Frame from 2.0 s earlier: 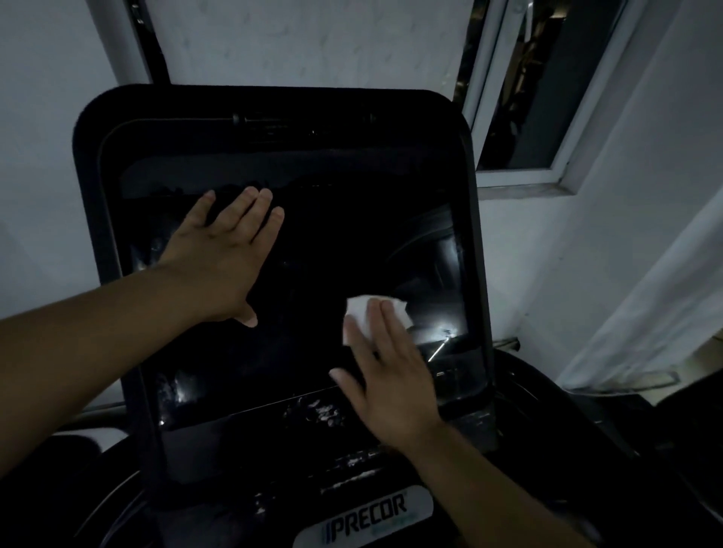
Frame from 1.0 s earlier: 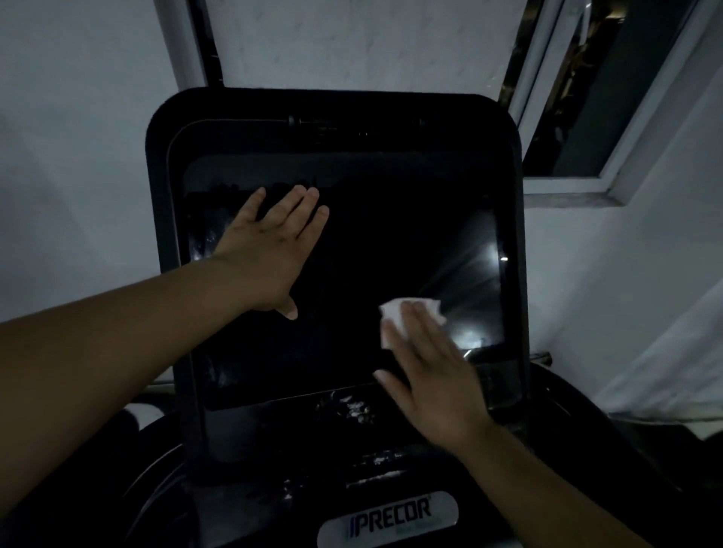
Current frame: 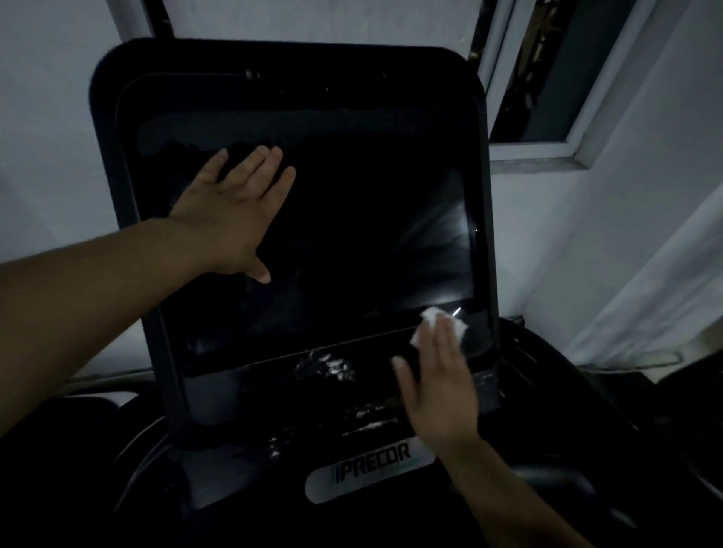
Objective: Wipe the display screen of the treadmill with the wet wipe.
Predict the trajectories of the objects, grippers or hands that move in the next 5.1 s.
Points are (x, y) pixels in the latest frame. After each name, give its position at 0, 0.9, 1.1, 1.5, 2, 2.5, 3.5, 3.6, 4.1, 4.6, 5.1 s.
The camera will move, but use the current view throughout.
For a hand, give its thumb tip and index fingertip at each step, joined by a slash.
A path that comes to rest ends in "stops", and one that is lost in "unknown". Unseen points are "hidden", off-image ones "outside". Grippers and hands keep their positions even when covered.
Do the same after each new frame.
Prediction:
white wet wipe: (438, 328) (337, 372) (362, 359) (363, 363) (421, 345) (376, 358) (302, 386) (296, 384) (253, 380) (208, 377) (186, 184)
left hand: (277, 282)/(289, 160) (241, 414)/(273, 313) (270, 426)/(275, 331) (268, 412)/(270, 330) (268, 414)/(270, 332) (249, 437)/(271, 337) (254, 412)/(270, 336) (254, 406)/(271, 337) (240, 401)/(261, 336) (171, 427)/(168, 332) (181, 441)/(161, 336)
right hand: (399, 356)/(431, 323) (287, 426)/(322, 372) (312, 399)/(350, 356) (315, 411)/(353, 361) (381, 385)/(410, 340) (344, 404)/(362, 357) (270, 439)/(263, 412) (284, 436)/(262, 425) (253, 429)/(232, 412) (239, 437)/(201, 396) (200, 241)/(176, 194)

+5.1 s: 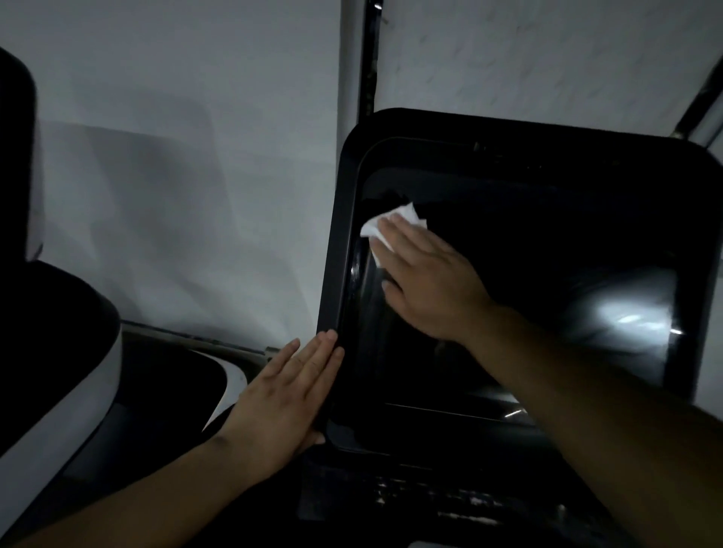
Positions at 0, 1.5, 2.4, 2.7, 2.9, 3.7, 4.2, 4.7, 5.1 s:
white wet wipe: (392, 228) (367, 380) (408, 398) (477, 402) (481, 399) (495, 394) (545, 372) (618, 399) outside
left hand: (315, 450)/(327, 349) (335, 424)/(335, 336) (322, 464)/(337, 346) (320, 467)/(339, 351) (325, 464)/(341, 353) (494, 376)/(501, 371) (519, 362)/(533, 341) (549, 399)/(529, 274) outside/(649, 387)
right hand: (388, 279)/(379, 234) (358, 452)/(343, 396) (397, 457)/(392, 412) (462, 446)/(462, 413) (476, 430)/(463, 405) (482, 368)/(486, 367) (551, 368)/(559, 377) (641, 402)/(646, 394) outside

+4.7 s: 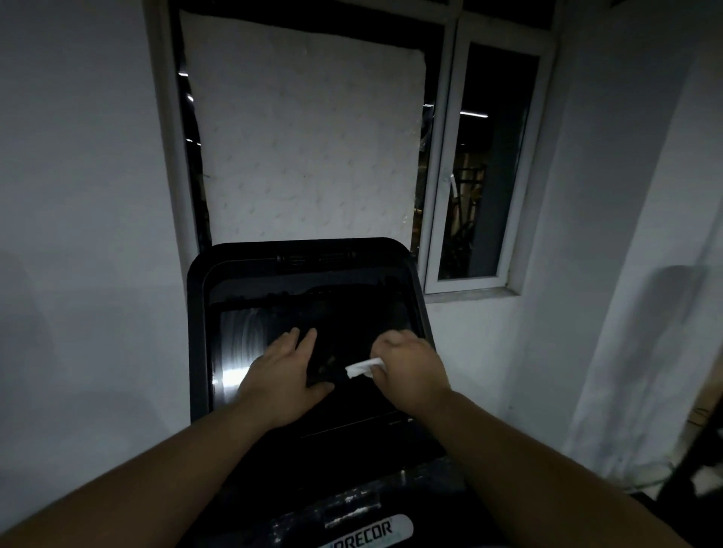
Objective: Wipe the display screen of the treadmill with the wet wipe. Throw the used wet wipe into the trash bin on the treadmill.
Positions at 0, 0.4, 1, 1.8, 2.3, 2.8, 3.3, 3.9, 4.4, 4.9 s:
white wet wipe: (366, 368) (453, 406) (568, 526) hidden hidden hidden hidden hidden hidden hidden
left hand: (336, 381)/(312, 321) (388, 425)/(354, 350) outside/(451, 456) unknown
right hand: (373, 365)/(377, 361) (466, 403)/(466, 401) (597, 531)/(579, 505) unknown

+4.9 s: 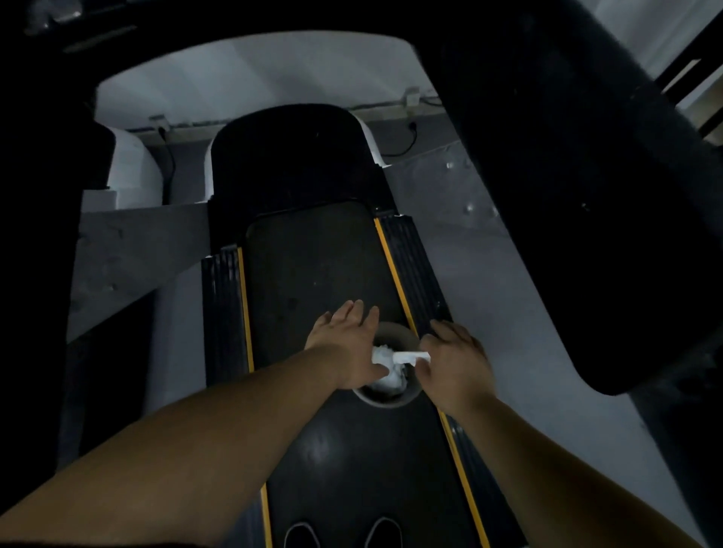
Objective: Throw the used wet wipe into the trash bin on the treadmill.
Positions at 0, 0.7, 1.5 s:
white wet wipe: (411, 357) (386, 369) hidden
left hand: (389, 366)/(376, 300) (380, 372)/(372, 326) (376, 379)/(370, 335)
right hand: (421, 365)/(426, 357) (392, 372)/(396, 362) (386, 369)/(388, 355)

